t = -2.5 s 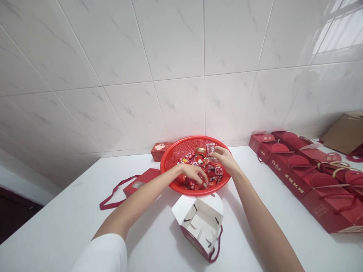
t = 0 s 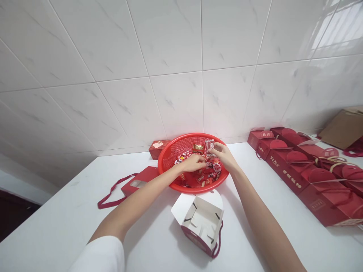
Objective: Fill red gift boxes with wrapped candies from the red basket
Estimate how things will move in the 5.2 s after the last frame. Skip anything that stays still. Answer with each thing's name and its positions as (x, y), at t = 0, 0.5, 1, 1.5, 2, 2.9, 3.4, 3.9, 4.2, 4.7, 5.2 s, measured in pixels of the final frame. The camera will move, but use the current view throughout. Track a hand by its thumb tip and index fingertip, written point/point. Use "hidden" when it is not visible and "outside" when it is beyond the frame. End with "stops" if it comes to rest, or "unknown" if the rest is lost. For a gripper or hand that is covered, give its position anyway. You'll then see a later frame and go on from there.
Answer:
left hand: (206, 164)/(200, 169) (214, 180)/(215, 177) (211, 150)/(206, 148) (208, 143)/(207, 142) (201, 148)/(205, 144) (206, 179)/(213, 175) (203, 176)/(213, 174) (206, 187)/(209, 184) (208, 161)/(207, 161) (208, 149)/(206, 149) (208, 147)/(206, 143)

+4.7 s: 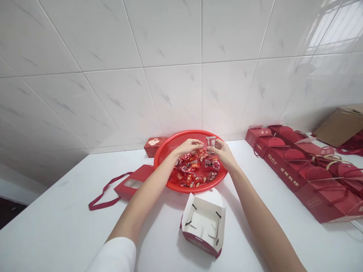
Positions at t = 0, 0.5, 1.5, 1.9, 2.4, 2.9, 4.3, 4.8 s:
handful of red wrapped candies: (211, 143) (210, 143) (216, 145) stops
orange-red wrapped candy: hidden (200, 142) (204, 143) (203, 144) (206, 143) (205, 143) (208, 144) (208, 146)
left hand: (206, 147)/(204, 147) (207, 145)/(205, 141) (209, 152)/(208, 142) (209, 152)/(209, 143) (209, 148)/(204, 152) (210, 148)/(204, 151) (209, 150)/(207, 152) (211, 154)/(207, 154)

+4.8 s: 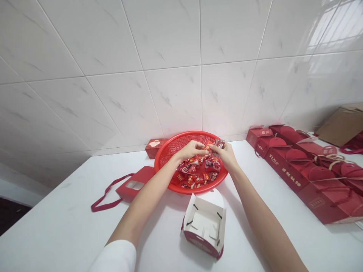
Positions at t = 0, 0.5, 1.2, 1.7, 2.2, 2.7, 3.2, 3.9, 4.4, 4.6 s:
orange-red wrapped candy: (209, 147) (208, 147) (207, 147) (200, 146) hidden hidden hidden hidden hidden hidden
left hand: (211, 155)/(207, 155) (209, 154)/(205, 156) (209, 154)/(204, 156) (202, 141)/(199, 150) (207, 161)/(209, 156) (201, 157)/(205, 152) (205, 158)/(206, 157) (211, 144)/(209, 140) (198, 157)/(196, 155) (195, 169)/(191, 165)
right hand: (208, 145)/(212, 149) (208, 145)/(212, 149) (208, 144)/(212, 148) (209, 141)/(212, 150) (213, 139)/(213, 141) (215, 140)/(215, 139) (215, 141)/(214, 140) (210, 139)/(210, 141) (210, 141)/(212, 143) (208, 144)/(212, 145)

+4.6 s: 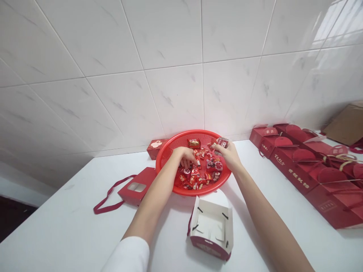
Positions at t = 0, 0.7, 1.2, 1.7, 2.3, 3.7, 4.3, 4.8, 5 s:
left hand: (197, 170)/(193, 166) (204, 144)/(207, 139) (208, 141)/(207, 137) (205, 134)/(202, 135) (207, 143)/(206, 138) (194, 157)/(192, 155) (197, 155)/(200, 148) (201, 144)/(203, 138) (201, 146)/(203, 144)

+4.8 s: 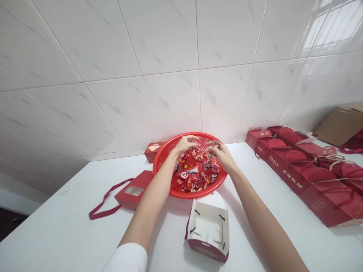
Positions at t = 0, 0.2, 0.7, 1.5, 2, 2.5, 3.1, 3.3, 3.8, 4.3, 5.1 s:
left hand: (199, 147)/(200, 140) (199, 148)/(200, 146) (188, 162)/(187, 159) (196, 164)/(195, 165) (191, 161)/(195, 155) (199, 157)/(200, 155) (209, 161)/(210, 161) (210, 170)/(211, 167) (216, 176)/(213, 175) unknown

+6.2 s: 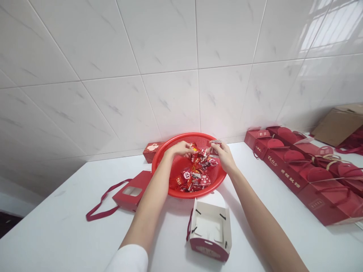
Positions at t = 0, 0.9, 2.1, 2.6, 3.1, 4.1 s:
left hand: (197, 153)/(193, 152) (197, 190)/(196, 187) (205, 153)/(204, 152) (203, 144)/(203, 146) (197, 151)/(202, 152) (200, 165)/(201, 161)

